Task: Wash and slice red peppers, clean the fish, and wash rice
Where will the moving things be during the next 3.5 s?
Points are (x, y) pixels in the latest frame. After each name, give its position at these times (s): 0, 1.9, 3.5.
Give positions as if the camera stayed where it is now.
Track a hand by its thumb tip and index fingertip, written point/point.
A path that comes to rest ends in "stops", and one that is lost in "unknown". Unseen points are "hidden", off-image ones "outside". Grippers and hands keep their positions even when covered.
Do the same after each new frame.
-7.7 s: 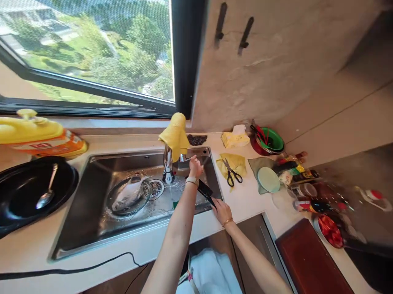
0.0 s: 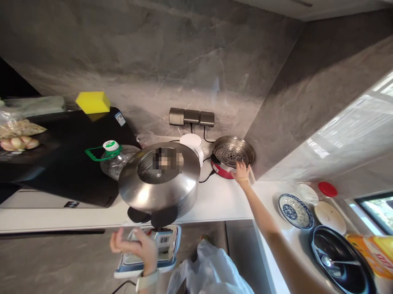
red electric pot with steel interior: (232, 160) (247, 196) (269, 222)
perforated steel steamer plate: (233, 153) (248, 194) (281, 228)
left hand: (144, 226)/(132, 224) (237, 205)/(230, 198) (250, 241)/(252, 242)
right hand: (231, 169)/(233, 164) (241, 201)/(245, 195) unknown

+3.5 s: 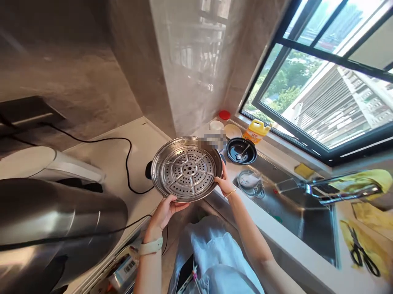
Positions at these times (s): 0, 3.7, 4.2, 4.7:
red electric pot with steel interior: (187, 171) (262, 187) (259, 186) (263, 185)
perforated steel steamer plate: (188, 170) (332, 257) stops
chrome pull-out faucet head: (290, 187) (338, 196) stops
left hand: (179, 197)/(182, 196) (257, 199)/(243, 182) stops

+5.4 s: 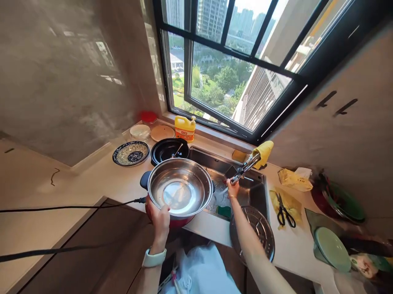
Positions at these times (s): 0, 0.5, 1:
chrome pull-out faucet head: (236, 179) (225, 167) (223, 171)
left hand: (168, 204)/(153, 189) (170, 202)/(155, 186) (174, 201)/(159, 185)
right hand: (230, 177)/(232, 179) (223, 160)/(224, 163) (218, 167)/(219, 170)

